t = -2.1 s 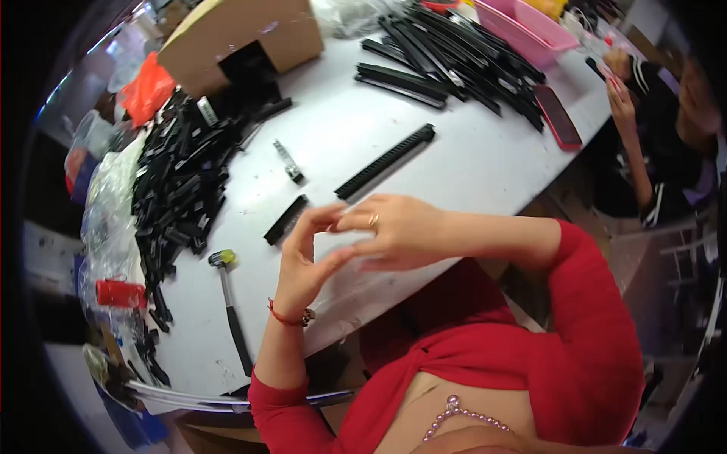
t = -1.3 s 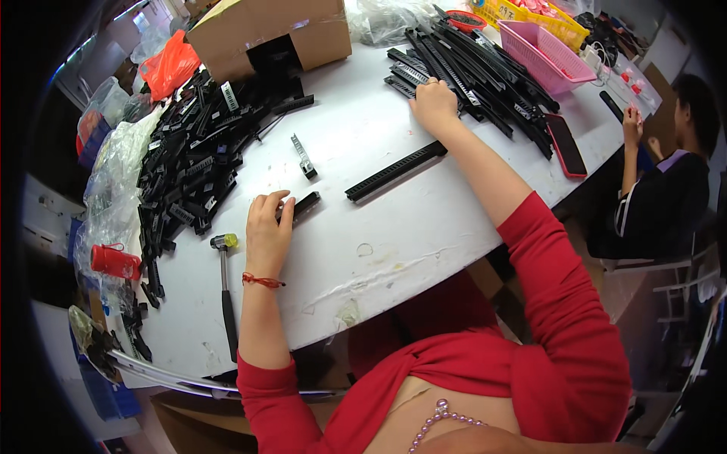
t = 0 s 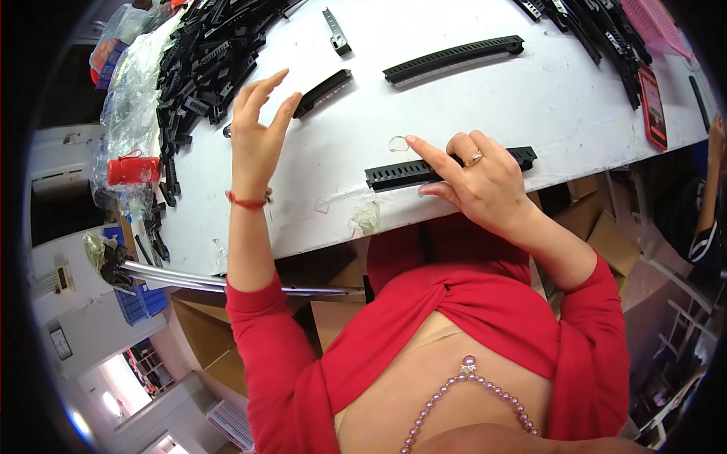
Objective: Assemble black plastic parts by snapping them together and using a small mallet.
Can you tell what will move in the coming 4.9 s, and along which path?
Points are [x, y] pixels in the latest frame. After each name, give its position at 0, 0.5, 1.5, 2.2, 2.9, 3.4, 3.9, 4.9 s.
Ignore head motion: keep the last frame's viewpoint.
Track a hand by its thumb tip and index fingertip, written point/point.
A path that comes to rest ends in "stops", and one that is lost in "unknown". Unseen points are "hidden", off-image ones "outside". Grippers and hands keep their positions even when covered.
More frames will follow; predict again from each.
small mallet with yellow tip: [227, 132] [227, 132] [227, 132] [227, 132] [227, 132] [227, 132] [244, 201] [238, 182]
long black slotted strip: [451, 168] [461, 165] [479, 244] [476, 244] [475, 246] [428, 240] [433, 165] hidden
short black plastic piece: [321, 93] [344, 152] [401, 263] [410, 267] [419, 265] [359, 253] [342, 172] hidden
left hand: [296, 98]/[286, 73] [335, 165]/[344, 143] [403, 269]/[410, 265] [419, 276]/[403, 275] [424, 278]/[408, 275] [265, 172]/[250, 156] [248, 236]/[230, 212] [292, 205]/[279, 184]
right hand: [431, 180]/[411, 143] [444, 185]/[436, 151] [455, 268]/[451, 250] [452, 267]/[451, 249] [453, 266]/[450, 250] [504, 240]/[481, 212] [425, 167]/[420, 153] outside

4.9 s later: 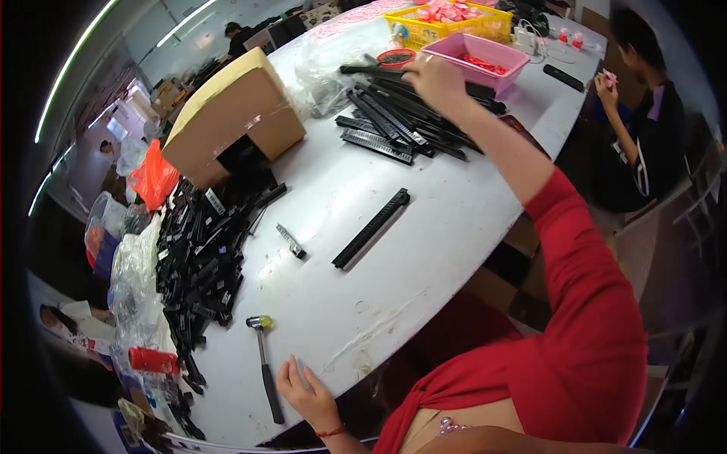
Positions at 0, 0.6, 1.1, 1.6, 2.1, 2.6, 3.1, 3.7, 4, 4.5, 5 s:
long black slotted strip: [371, 228] [375, 223] [408, 282] [476, 333] [477, 349] [476, 354] [474, 357] [472, 342] [473, 349] stops
short black plastic piece: [291, 241] [291, 241] [291, 241] [350, 328] [408, 398] [403, 397] [406, 397] [405, 395] [407, 391] [411, 391] [418, 392]
left hand: [307, 372]/[292, 360] [295, 370]/[285, 356] [288, 246]/[280, 238] [357, 340]/[342, 320] [415, 401]/[412, 389] [412, 402]/[411, 391] [412, 399]/[414, 401] [412, 395]/[413, 397] [407, 391]/[414, 399] [412, 392]/[412, 403] [421, 394]/[414, 400]
right hand: [402, 77]/[406, 69] [353, 245]/[341, 233] [378, 313]/[354, 314] [451, 359]/[422, 351] [446, 380]/[437, 366] [445, 383]/[444, 367] [444, 381]/[441, 368] [442, 372]/[430, 362] [441, 377]/[430, 365] [443, 378]/[430, 367] [446, 379]/[444, 366]

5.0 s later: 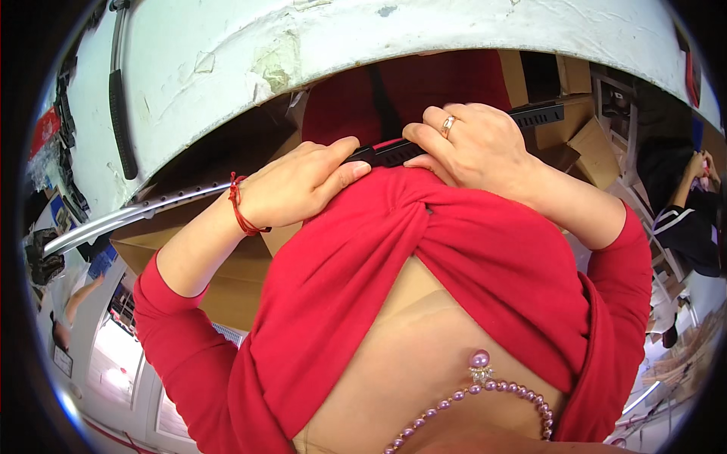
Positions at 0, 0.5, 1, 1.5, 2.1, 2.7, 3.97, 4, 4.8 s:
small mallet with yellow tip: [116, 85] [116, 85] [116, 85] [124, 78] [130, 76] [131, 62] stops
long black slotted strip: [460, 134] [457, 138] [459, 139] outside outside outside hidden hidden hidden
short black plastic piece: [357, 157] [363, 156] [315, 98] [240, 15] [213, 8] outside hidden hidden hidden
left hand: [362, 167]/[345, 166] [369, 164]/[353, 160] [378, 180]/[363, 164] [136, 120]/[123, 122] [137, 149]/[107, 106] [161, 30]/[133, 14] [209, 53]/[192, 27] [213, 50]/[193, 26] outside
right hand: [411, 160]/[420, 137] [411, 163]/[418, 135] [442, 163]/[424, 131] outside outside outside outside outside unknown

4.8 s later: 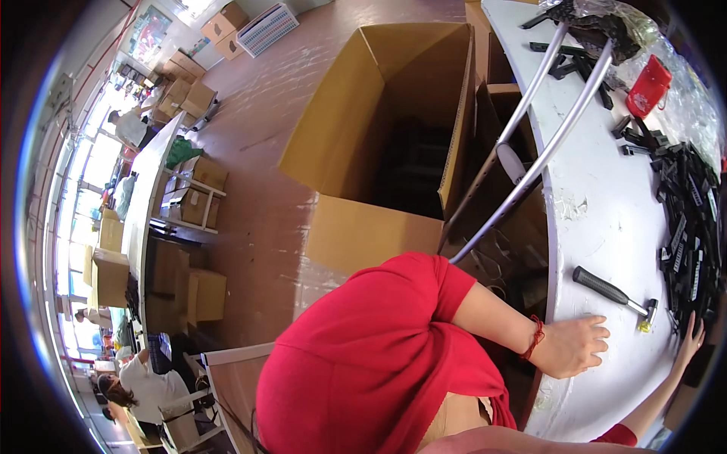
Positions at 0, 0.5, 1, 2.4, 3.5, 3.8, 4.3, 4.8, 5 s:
short black plastic piece: hidden hidden [594, 420] [628, 399] hidden hidden hidden hidden hidden
handful of short black plastic pieces: hidden hidden [632, 413] [632, 413] [640, 421] [670, 355] hidden hidden hidden
left hand: [583, 370]/[591, 361] [580, 374]/[581, 367] [586, 362]/[606, 363] [642, 404]/[635, 406] [638, 411]/[638, 429] [664, 356]/[677, 348] outside outside outside
right hand: [692, 334]/[695, 314] [663, 383]/[674, 381] [587, 436]/[617, 432] [613, 444]/[619, 444] [472, 442]/[476, 449] [468, 423]/[473, 425] [452, 404]/[445, 402] [447, 398]/[440, 396] [444, 399]/[437, 398]

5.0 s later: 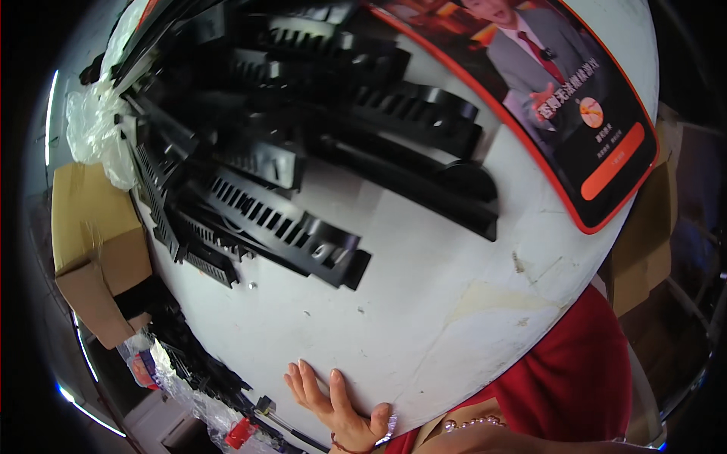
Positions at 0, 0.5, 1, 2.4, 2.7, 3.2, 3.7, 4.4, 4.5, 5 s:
bundle of long black slotted strips: hidden hidden hidden [388, 381] [259, 342] stops
left hand: [382, 405]/[326, 367] [396, 394]/[354, 362] [380, 380]/[340, 349] [306, 376]/[260, 338] [258, 347]/[227, 318] [230, 353]/[213, 323] [242, 376]/[226, 343] [272, 369]/[236, 342] stops
right hand: [506, 178]/[513, 182] [511, 176]/[518, 179] [509, 161]/[517, 162] [383, 389]/[388, 344] [247, 357]/[255, 300] [523, 179]/[527, 169] [504, 174]/[510, 170] [522, 159]/[527, 153] [523, 157]/[528, 151] [523, 150]/[528, 143]

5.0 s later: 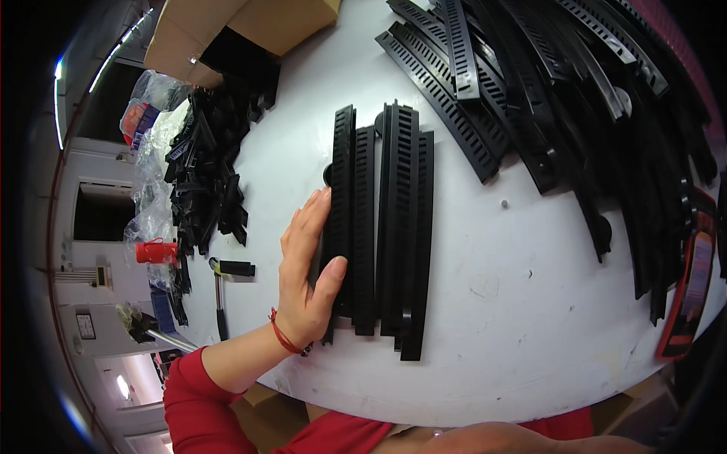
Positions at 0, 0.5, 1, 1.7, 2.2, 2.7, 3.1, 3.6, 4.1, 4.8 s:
short black plastic piece: [236, 268] [236, 268] [236, 268] [236, 268] [236, 268] [236, 268] [236, 268] [236, 268] [253, 250] [288, 404]
bundle of long black slotted strips: [379, 227] [379, 227] [379, 227] [379, 227] [287, 205] [281, 224] [281, 224] [281, 224] [281, 224] hidden
bundle of long black slotted strips: hidden hidden [549, 368] [461, 289] [281, 201] [298, 207] [298, 207] [298, 207] [298, 207] hidden
long black slotted strip: [438, 106] [438, 106] [438, 106] [438, 106] [438, 106] [446, 64] [426, 106] [477, 186] [370, 358] [367, 429]
long black slotted strip: hidden hidden hidden hidden hidden hidden [434, 98] [483, 185] [355, 359] [361, 365]
left hand: [341, 262]/[324, 199] [334, 243]/[326, 187] [364, 216]/[363, 169] [358, 205]/[360, 161] [298, 168]/[304, 141] [283, 173]/[289, 145] [285, 174]/[290, 146] [194, 220]/[194, 182] [256, 256]/[247, 236] [278, 398]/[304, 395]
right hand: [568, 297]/[575, 296] [558, 305]/[563, 298] [555, 380]/[542, 367] [450, 287]/[506, 216] [280, 132]/[325, 126] [432, 102]/[435, 47] [411, 128]/[431, 76] [488, 236]/[501, 176] [400, 362]/[355, 347] [361, 434]/[352, 410]

